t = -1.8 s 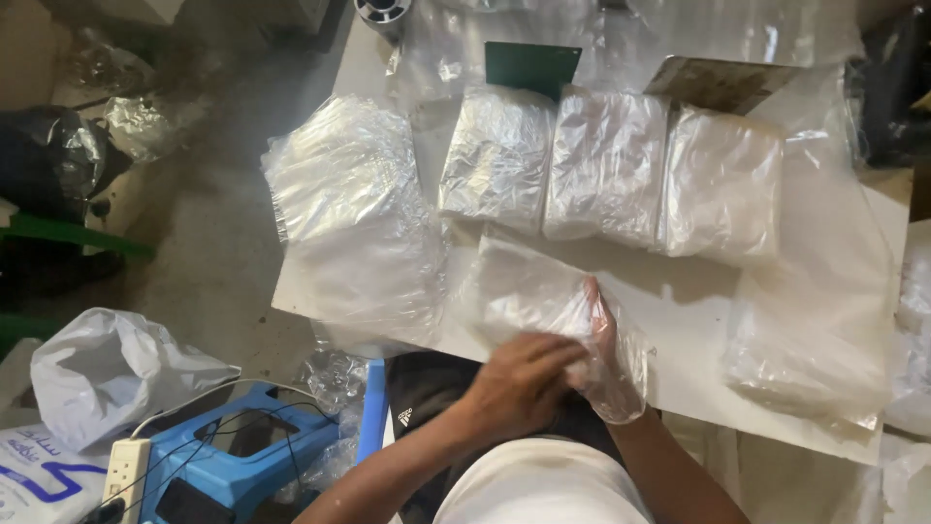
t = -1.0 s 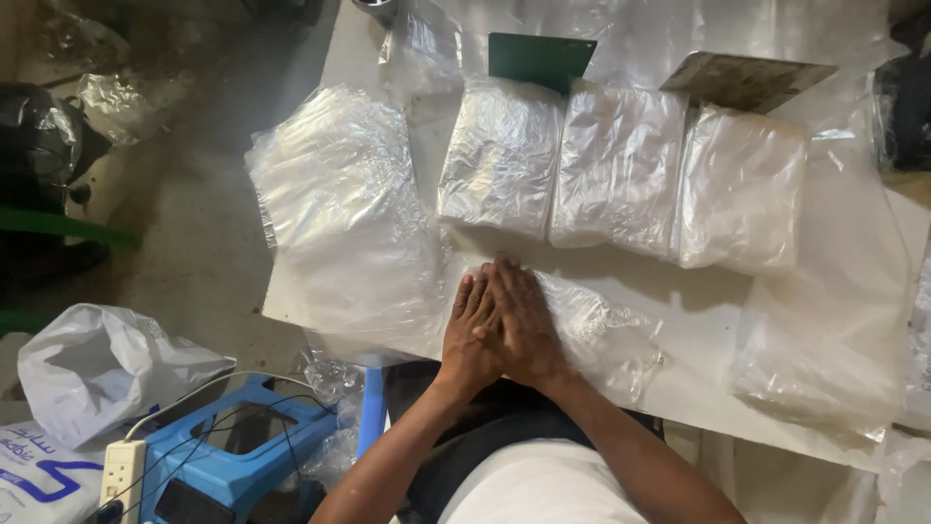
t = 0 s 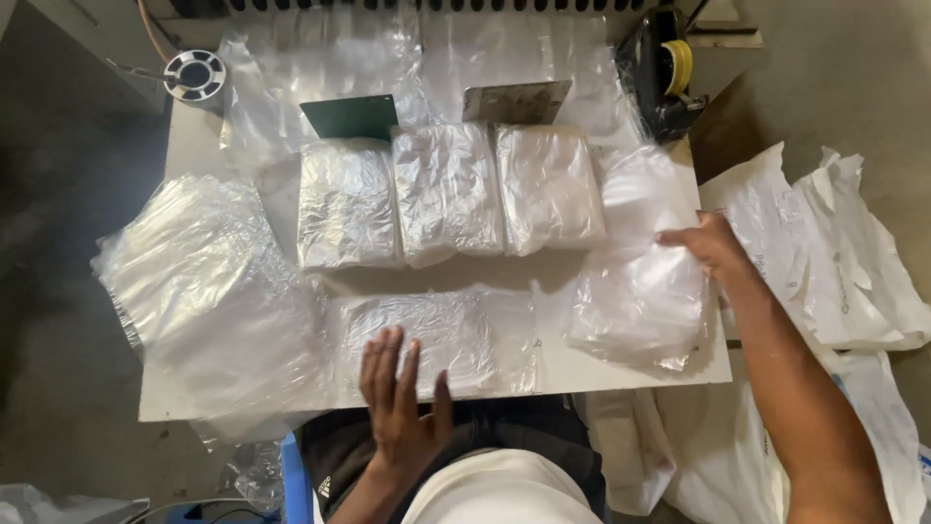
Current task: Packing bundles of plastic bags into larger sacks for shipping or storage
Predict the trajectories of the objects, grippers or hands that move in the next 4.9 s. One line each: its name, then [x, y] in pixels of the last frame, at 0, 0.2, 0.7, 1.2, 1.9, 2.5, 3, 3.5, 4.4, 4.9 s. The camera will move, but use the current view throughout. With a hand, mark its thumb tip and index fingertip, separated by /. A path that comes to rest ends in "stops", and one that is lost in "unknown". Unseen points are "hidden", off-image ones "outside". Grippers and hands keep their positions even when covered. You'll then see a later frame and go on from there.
folded bundle of clear plastic bags: [419, 342] [419, 342] [419, 342] [419, 342] [419, 342] hidden hidden [439, 401] [663, 360] [544, 392]
bundle of clear plastic bags: [643, 262] [688, 247] [504, 472] [497, 520] [463, 379] [434, 352] [435, 351] [445, 365] [682, 341] [553, 372]
single clear plastic bag: hidden hidden hidden hidden hidden hidden hidden hidden [460, 354] [451, 376]
left hand: [443, 373]/[415, 345] [556, 378]/[473, 294] [471, 469]/[483, 476] [487, 499]/[518, 461] [393, 388]/[384, 368] [419, 352]/[405, 308] [396, 339]/[359, 304] [378, 382]/[368, 362] [410, 330]/[457, 330] [396, 328]/[393, 355]
right hand: [656, 242]/[674, 229] [691, 301]/[716, 265] [592, 518]/[547, 407] [538, 498]/[484, 470] [502, 392]/[477, 360] [347, 394]/[341, 341] [469, 340]/[484, 338] [445, 388]/[455, 363] [665, 379]/[687, 358] [560, 388]/[549, 349]

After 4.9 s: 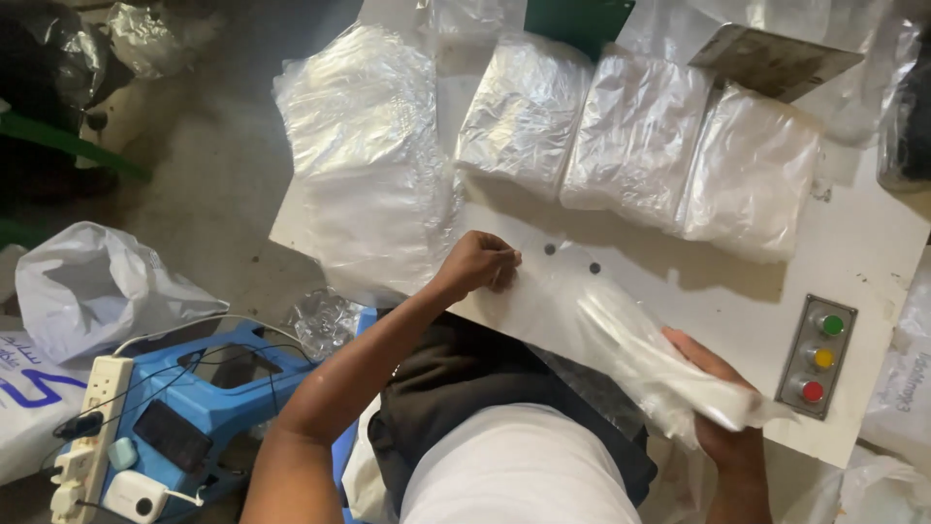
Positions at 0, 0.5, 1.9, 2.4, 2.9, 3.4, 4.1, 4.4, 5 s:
folded bundle of clear plastic bags: [655, 378] [573, 341] [584, 313] [595, 306] [583, 304] [568, 350] [565, 354] [561, 259] [575, 254]
bundle of clear plastic bags: [669, 364] [581, 328] [581, 313] [593, 306] [582, 305] [567, 350] [563, 355] [558, 260] [573, 255]
left hand: [523, 252]/[513, 276] [517, 305]/[515, 296] [641, 413]/[652, 377] [538, 301]/[570, 266] [549, 333]/[547, 298] [579, 293]/[581, 269] [576, 320]/[567, 317] [547, 286]/[545, 271] [576, 288]/[576, 269]
right hand: [676, 382]/[679, 340] [589, 344]/[593, 318] [680, 292]/[655, 277] [493, 310]/[525, 251] [580, 326]/[579, 304] [614, 293]/[618, 285] [696, 327]/[677, 319] outside [918, 203]/[913, 215]

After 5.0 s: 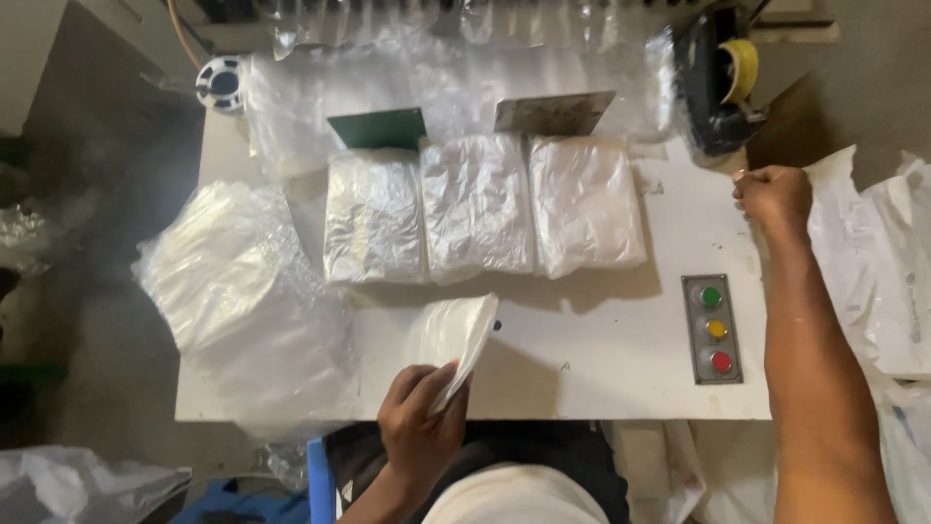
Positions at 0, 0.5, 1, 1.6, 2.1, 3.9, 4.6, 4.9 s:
folded bundle of clear plastic bags: [454, 344] [476, 362] [569, 286] [482, 206] stops
bundle of clear plastic bags: [454, 344] [476, 362] [569, 286] [482, 206] stops
bundle of clear plastic bags: [349, 95] [349, 95] [349, 95] [349, 95] [349, 95] [175, 100] [453, 411] [478, 341]
bundle of clear plastic bags: [560, 80] [560, 80] [560, 80] [560, 80] [560, 80] [681, 110] [653, 338] [653, 338]
left hand: [462, 379]/[453, 363] [505, 391]/[505, 384] [507, 442]/[500, 412] [414, 362]/[414, 344] [406, 233]/[400, 194] [220, 151]/[217, 127] [400, 370]/[424, 361] [403, 392]/[393, 404]
right hand: [731, 173]/[733, 183] [522, 361]/[524, 388] [571, 305]/[583, 254] [426, 232]/[440, 176] [427, 225]/[442, 170] [710, 174]/[729, 164] [530, 385]/[482, 373] [529, 365]/[537, 331]

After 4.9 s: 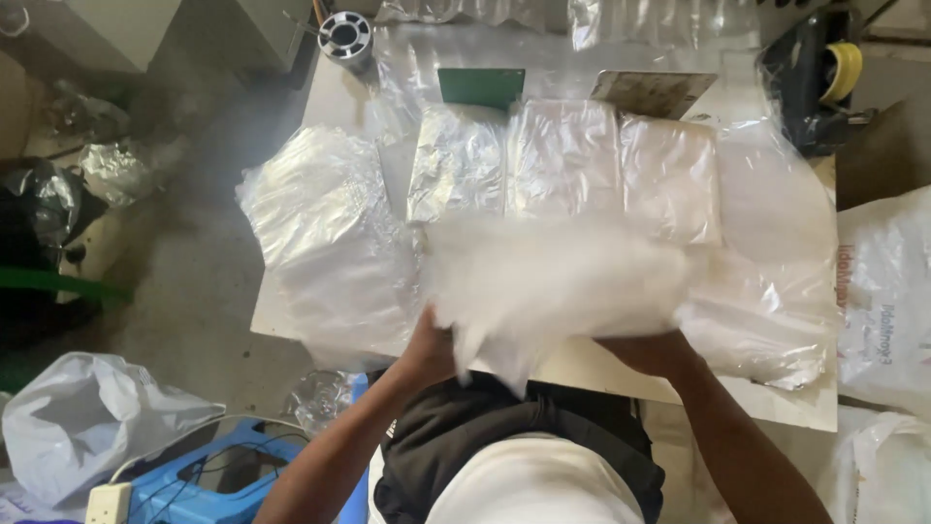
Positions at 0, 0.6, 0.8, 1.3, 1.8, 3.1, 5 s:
bundle of clear plastic bags: [553, 291] [517, 334] [526, 312] [538, 346] [561, 347] [557, 325] [523, 309]
left hand: [483, 318]/[474, 327] [491, 315]/[492, 311] [485, 308]/[454, 291] [462, 319]/[448, 302] [382, 303]/[380, 307] [528, 308]/[519, 307] [539, 319]/[522, 275]
right hand: [591, 329]/[603, 300] [543, 388]/[548, 332] [547, 335]/[539, 303] [551, 362]/[556, 331] [591, 355]/[595, 334] unknown

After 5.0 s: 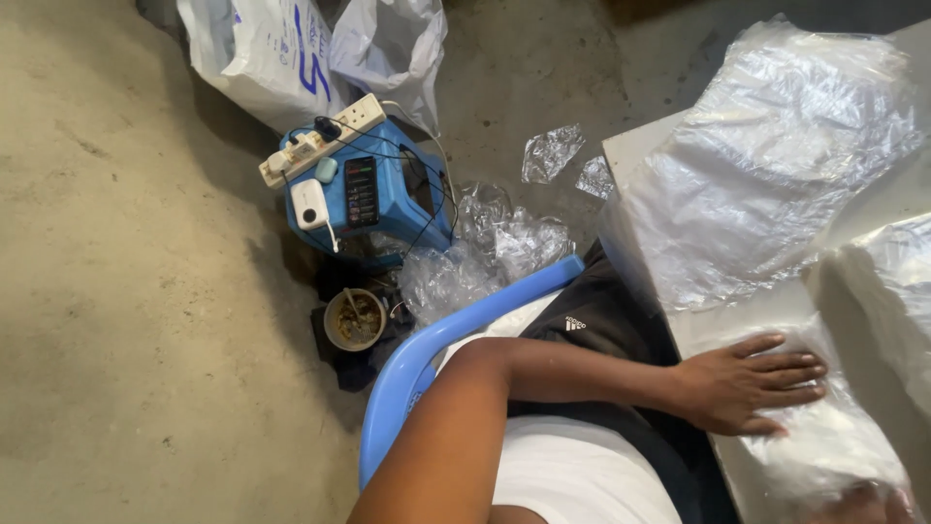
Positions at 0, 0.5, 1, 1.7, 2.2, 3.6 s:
bundle of clear plastic bags: [815, 422] outside [885, 480] [885, 480] [885, 480] hidden
bundle of clear plastic bags: outside outside outside outside outside [839, 426]
left hand: [784, 432]/[825, 390] [781, 448]/[829, 435] [798, 388]/[840, 364] outside outside [784, 381]/[815, 317]

